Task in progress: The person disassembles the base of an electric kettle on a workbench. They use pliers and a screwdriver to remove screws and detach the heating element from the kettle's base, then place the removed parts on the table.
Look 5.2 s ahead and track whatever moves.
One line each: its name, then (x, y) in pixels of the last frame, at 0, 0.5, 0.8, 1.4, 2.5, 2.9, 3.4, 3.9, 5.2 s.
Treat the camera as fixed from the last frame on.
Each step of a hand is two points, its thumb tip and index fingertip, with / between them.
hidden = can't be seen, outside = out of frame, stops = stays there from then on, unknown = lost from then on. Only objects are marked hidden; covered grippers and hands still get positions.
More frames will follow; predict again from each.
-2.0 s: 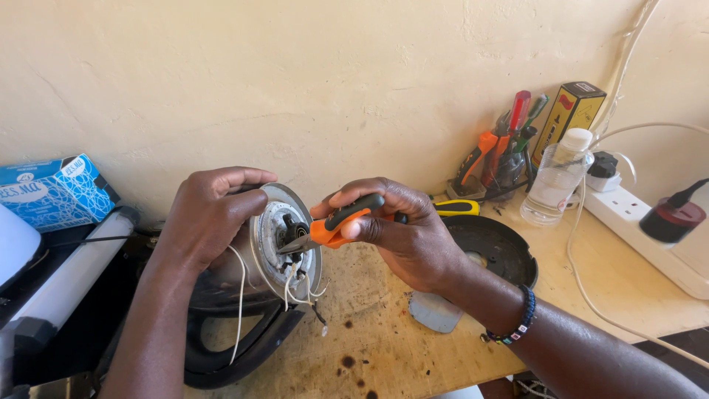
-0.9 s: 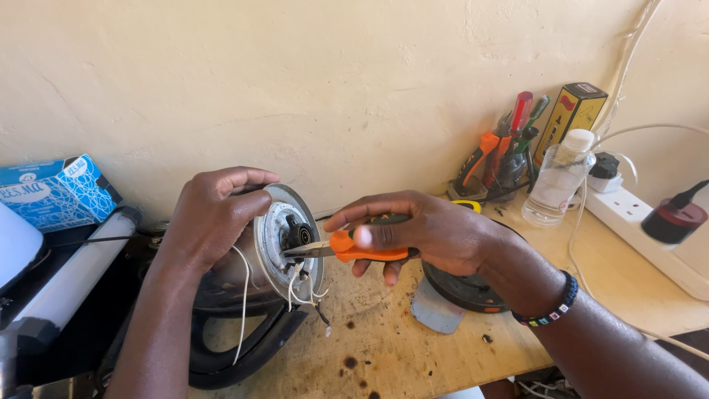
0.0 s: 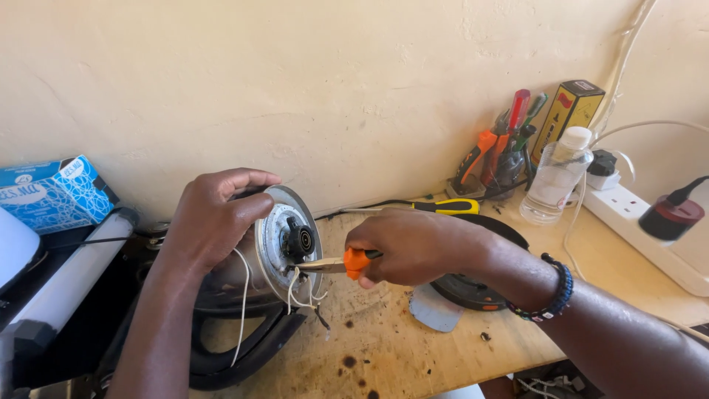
orange and black needle-nose pliers: (354, 264) (351, 257) (346, 254) (345, 243) (349, 262) (348, 262) (341, 269) (349, 267) (341, 255)
right hand: (352, 281)/(353, 265) (359, 271)/(349, 263) (357, 264)/(351, 260) (350, 252)/(350, 248) (339, 279)/(356, 281) (325, 268)/(358, 281) (349, 281)/(363, 270) (349, 283)/(354, 286) (341, 260)/(350, 253)

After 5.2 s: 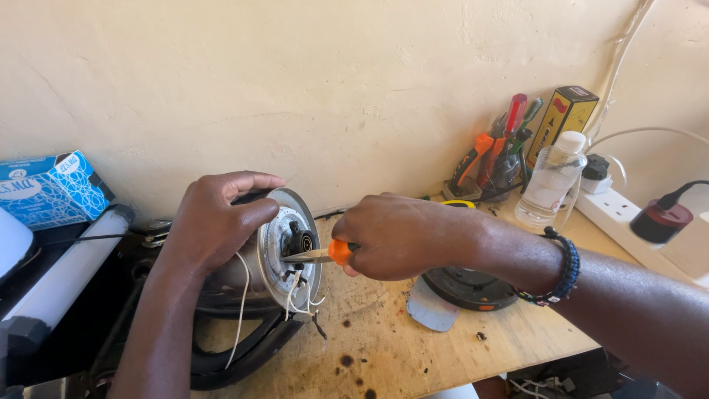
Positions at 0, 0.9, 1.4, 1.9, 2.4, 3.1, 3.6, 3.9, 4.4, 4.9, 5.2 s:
orange and black needle-nose pliers: (340, 253) (337, 255) (345, 260) (345, 264) (344, 262) (345, 267) (349, 269) (346, 261) (343, 259) (329, 259) (348, 270)
right hand: (341, 257)/(349, 251) (348, 265)/(356, 257) (361, 270)/(362, 260) (349, 276)/(342, 275) (347, 270)/(339, 266) (361, 275)/(362, 261) (354, 281)/(341, 278) (352, 273)/(341, 266) (346, 270)/(336, 262) (370, 266)/(358, 255) (351, 276)/(355, 274)

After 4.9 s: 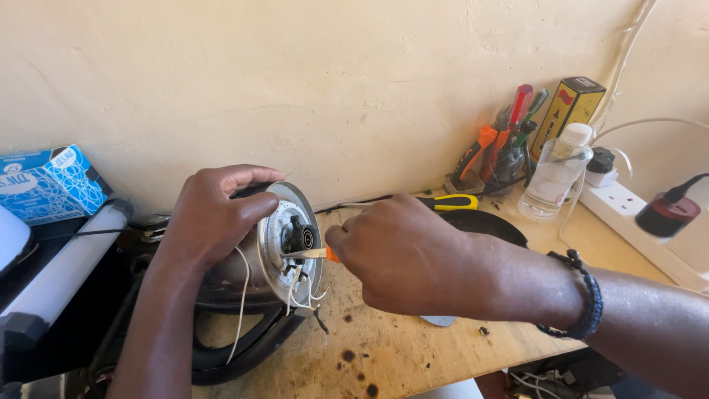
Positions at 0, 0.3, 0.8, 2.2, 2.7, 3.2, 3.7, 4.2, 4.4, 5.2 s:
orange and black needle-nose pliers: (330, 254) (349, 265) (346, 255) (350, 261) (343, 254) (343, 247) (402, 211) (360, 224) (383, 222) (383, 222)
right hand: (371, 261)/(360, 250) (352, 271)/(356, 269) (351, 262)/(338, 255) (355, 270)/(339, 265) (345, 263)/(335, 259) (357, 251)/(337, 243) (407, 215)/(401, 209) (324, 230)/(311, 222) (311, 251)/(286, 247) (299, 248)/(282, 245)

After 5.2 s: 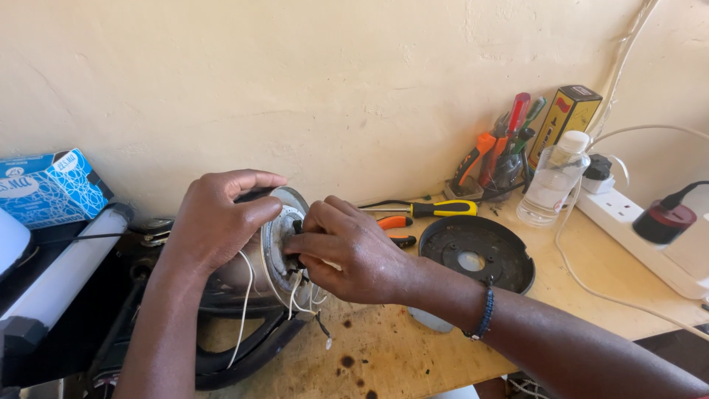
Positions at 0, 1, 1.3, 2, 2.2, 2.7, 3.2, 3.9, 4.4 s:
right hand: (301, 252)/(283, 249) (288, 256)/(280, 249) (280, 258)/(281, 260) stops

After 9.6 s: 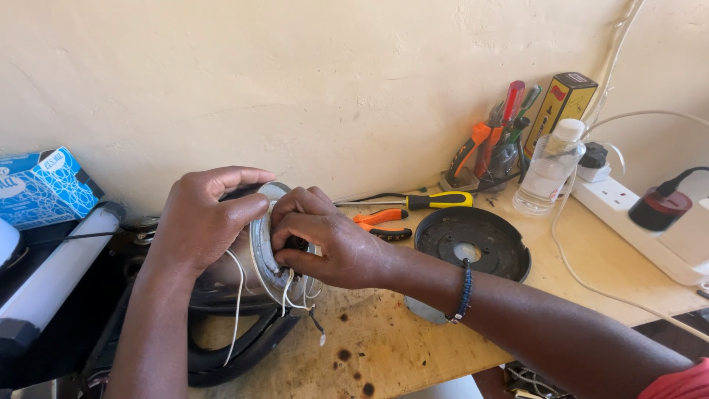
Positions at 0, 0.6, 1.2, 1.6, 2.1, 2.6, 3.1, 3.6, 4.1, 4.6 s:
right hand: (270, 256)/(273, 247) (272, 258)/(273, 247) (274, 257)/(273, 248) (278, 256)/(276, 250) (274, 257)/(275, 251) (275, 258)/(274, 251) (280, 253)/(276, 251) (372, 199)/(366, 198) (442, 204)/(439, 216) (296, 258)/(292, 217)

